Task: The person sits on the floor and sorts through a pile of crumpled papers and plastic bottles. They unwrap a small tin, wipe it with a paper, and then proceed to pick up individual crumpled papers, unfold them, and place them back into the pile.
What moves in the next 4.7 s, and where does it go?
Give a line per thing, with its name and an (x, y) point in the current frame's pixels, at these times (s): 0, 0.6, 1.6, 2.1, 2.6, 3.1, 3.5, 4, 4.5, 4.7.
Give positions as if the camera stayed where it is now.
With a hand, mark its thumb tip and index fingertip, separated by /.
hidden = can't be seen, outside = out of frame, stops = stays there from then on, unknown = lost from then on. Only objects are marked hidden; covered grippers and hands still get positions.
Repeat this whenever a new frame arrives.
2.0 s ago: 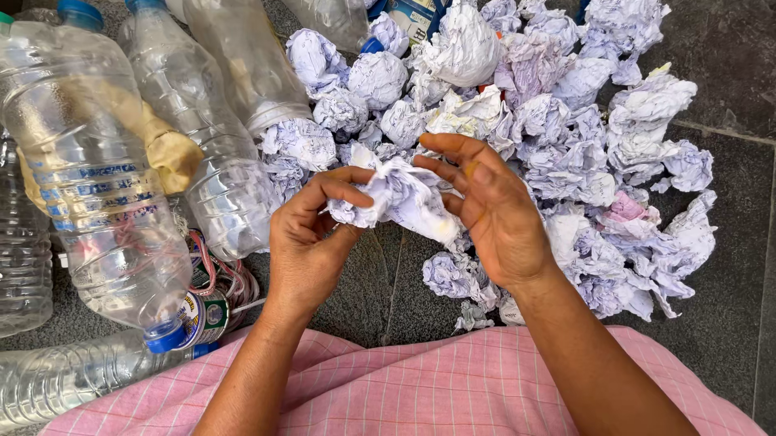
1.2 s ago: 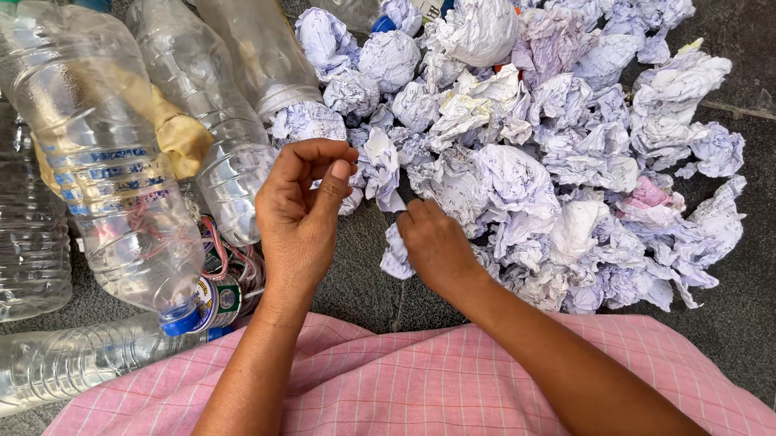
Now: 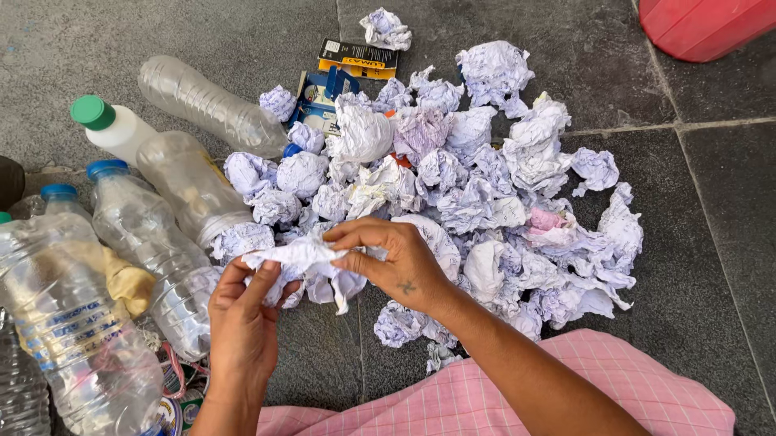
crumpled handwritten lilac sheet: (309, 264) (333, 269) (306, 251) (317, 262) (342, 248) (273, 265) (281, 269) (285, 261) (296, 250) (309, 219)
left hand: (271, 265)/(269, 263) (315, 260)/(315, 267) (275, 265)/(279, 246) (308, 262)/(300, 242) (294, 265)/(291, 250) (281, 261)/(291, 243) (280, 266)/(289, 243) (313, 274)/(289, 228) (325, 273)/(278, 223) (330, 276)/(277, 217)
right hand: (337, 261)/(330, 250) (353, 241)/(346, 219) (356, 233)/(350, 226) (364, 219)/(356, 212) (417, 187)/(411, 163) (306, 301)/(291, 271) (311, 292)/(294, 262) (292, 284)/(283, 241) (553, 202)/(578, 193) (552, 210)/(567, 198)

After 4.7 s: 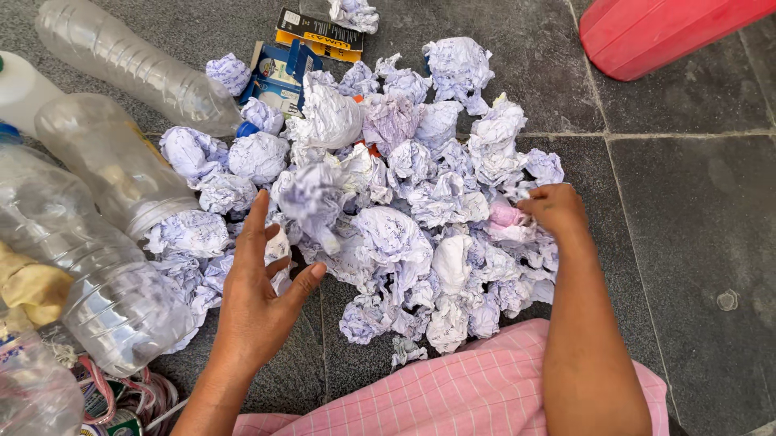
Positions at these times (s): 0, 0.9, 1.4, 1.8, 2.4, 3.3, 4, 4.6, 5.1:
crumpled handwritten lilac sheet: (308, 200) (278, 186) stops
pink-stained crumpled paper: (508, 216) (324, 269) (306, 269) (317, 290) (400, 165) (289, 279) (283, 284) (296, 300) (318, 277)
tangled loop of pale string: hidden (364, 237) (317, 234) (299, 261) (211, 314) hidden (221, 354) stops
left hand: (322, 264)/(262, 194) (327, 267)/(327, 233) (302, 258)/(308, 232) (318, 257)/(321, 258) (211, 319)/(203, 309) (272, 281)/(264, 220) (290, 254)/(298, 238) (307, 268)/(304, 257) (315, 293)/(300, 231)
right hand: (520, 206)/(532, 196) (389, 227)/(383, 198) (398, 214)/(388, 188) (340, 280)/(329, 254) (459, 175)/(450, 157) (397, 209)/(381, 195) (353, 261)/(349, 241) (315, 299)/(296, 243) (318, 297)/(295, 265)

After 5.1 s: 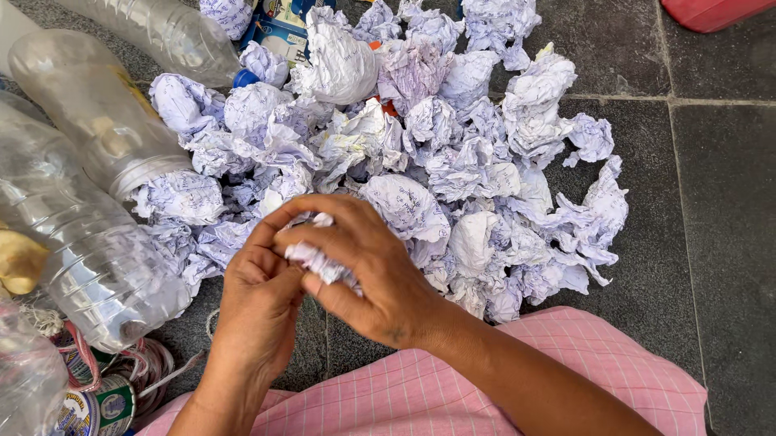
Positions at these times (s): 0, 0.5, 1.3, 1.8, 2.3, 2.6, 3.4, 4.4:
pink-stained crumpled paper: (318, 254) (524, 152) (501, 123) (511, 107) stops
left hand: (317, 268)/(304, 200) (351, 262)/(348, 230) (390, 324)/(402, 316) (395, 314)/(401, 323) (286, 212)/(276, 197) (305, 226)/(303, 218) (300, 225)/(322, 209) (266, 229)/(310, 187)
right hand: (318, 276)/(293, 240) (522, 112)/(507, 135) (520, 115)/(522, 116) (486, 123)/(490, 119) (366, 207)/(368, 195) (343, 238)/(348, 223) (329, 254)/(322, 244) (354, 303)/(391, 122)

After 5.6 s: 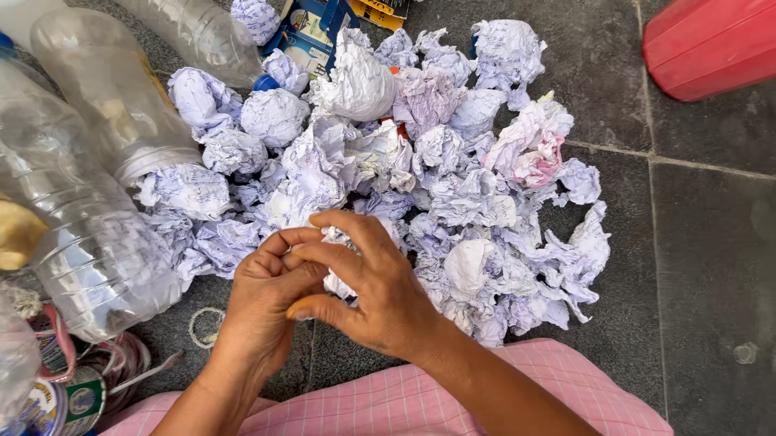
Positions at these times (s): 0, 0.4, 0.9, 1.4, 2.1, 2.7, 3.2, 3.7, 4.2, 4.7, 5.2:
crumpled handwritten lilac sheet: (313, 167) (340, 167) (302, 158) (279, 165) (279, 165) (279, 165) (279, 165) (279, 165) (279, 165) (279, 165) (288, 166)
crumpled off-white written paper: (343, 260) (526, 182) (584, 155) (536, 252) (536, 252) hidden hidden hidden hidden hidden hidden
small gold foil scrap: hidden (359, 217) (359, 217) (339, 216) hidden hidden hidden hidden hidden hidden hidden
orange card tag: hidden (413, 127) (413, 127) (413, 127) (413, 127) (413, 127) (404, 125) (402, 139) (426, 140) (366, 51) (299, 67)
crumpled mauve paper: (427, 99) (427, 99) (427, 99) (427, 99) (427, 99) (443, 107) (451, 123) (459, 140) stops
left hand: (324, 260)/(321, 230) (354, 257)/(356, 209) (310, 246)/(277, 182) (305, 291)/(305, 275) (321, 272)/(299, 248) (319, 264)/(296, 248) (318, 263)/(295, 249) (323, 262)/(299, 242) (320, 262)/(296, 246) (320, 265)/(295, 252) (295, 238)/(265, 210)
right hand: (306, 295)/(301, 252) (510, 136)/(500, 146) (559, 147)/(584, 138) (355, 222)/(347, 216) (353, 226)/(366, 224) (420, 146)/(427, 132) (398, 142)/(424, 123) (440, 169)/(454, 171) (418, 146)/(443, 151) (400, 34)/(389, 61) (312, 176)/(339, 178)

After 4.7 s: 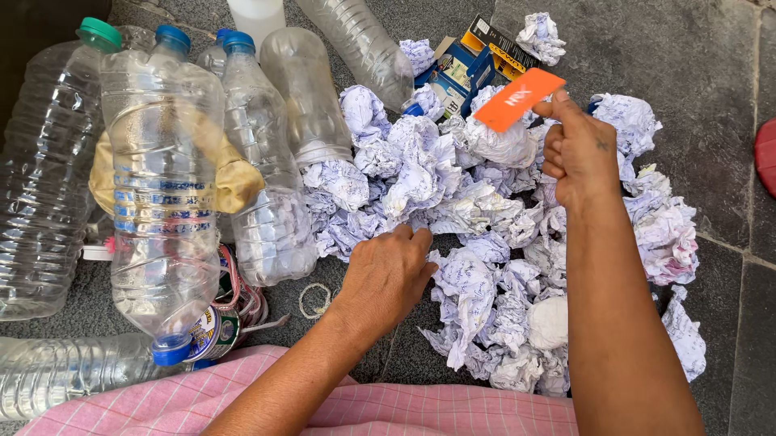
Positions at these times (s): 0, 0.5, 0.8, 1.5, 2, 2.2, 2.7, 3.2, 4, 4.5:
crumpled handwritten lilac sheet: (423, 172) (437, 178) (470, 232) (470, 281) (471, 265) (467, 274) (475, 277) (462, 284) (445, 260) (441, 249)
small gold foil scrap: hidden hidden hidden (550, 276) (549, 254) (472, 271) (470, 273) hidden hidden hidden
orange card tag: (519, 99) (449, 98) stops
left hand: (433, 269)/(417, 251) (426, 239)/(411, 209) (463, 265)/(420, 196) (431, 273)/(434, 252) (431, 263)/(431, 247) (432, 268)/(431, 252) (433, 268)/(432, 254) (449, 268)/(438, 250) (434, 249)/(428, 224) (425, 242)/(413, 209)
right hand: (561, 93)/(539, 112) (446, 191)/(462, 199) (489, 255)/(488, 261) (517, 290)/(534, 294) (530, 262)/(527, 240) (510, 267)/(505, 235) (526, 272)/(526, 266) (468, 269)/(468, 242) (630, 203)/(630, 184) (609, 219)/(605, 208)

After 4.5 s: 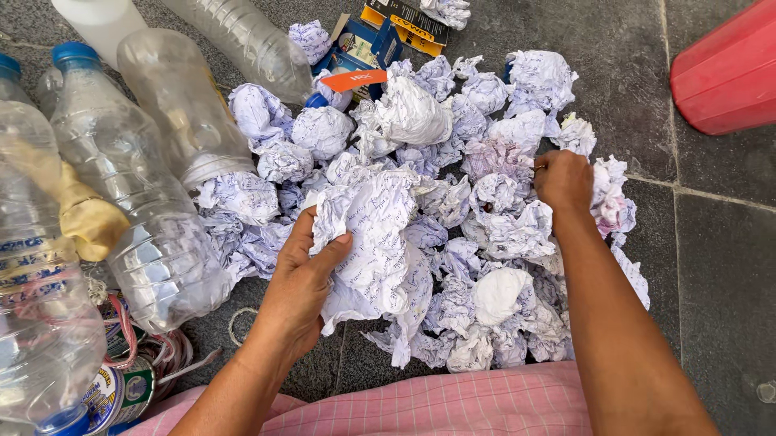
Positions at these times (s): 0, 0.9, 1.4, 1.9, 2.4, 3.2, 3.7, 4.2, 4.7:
crumpled handwritten lilac sheet: (366, 242) (386, 249) (374, 247) (358, 251) (405, 250) (709, 206) (646, 188) (706, 210) (706, 210)
smooth white paper wad: (502, 296) (502, 296) (502, 296) (502, 296) (502, 296) (502, 296) (492, 288) (481, 280) (472, 259)
left hand: (346, 238)/(333, 204) (383, 276)/(387, 251) (361, 260)/(373, 229) (354, 257)/(351, 242) (397, 270)/(395, 234) (589, 245)/(581, 183) (511, 321)/(553, 283) (509, 376)/(544, 350) (512, 355)/(528, 322)
right hand: (544, 174)/(539, 164) (382, 279)/(396, 223) (391, 264)/(382, 242) (379, 292)/(377, 227) (415, 266)/(405, 234) (662, 170)/(661, 152) (723, 167)/(719, 141) (598, 331)/(623, 274) (634, 338)/(664, 294)

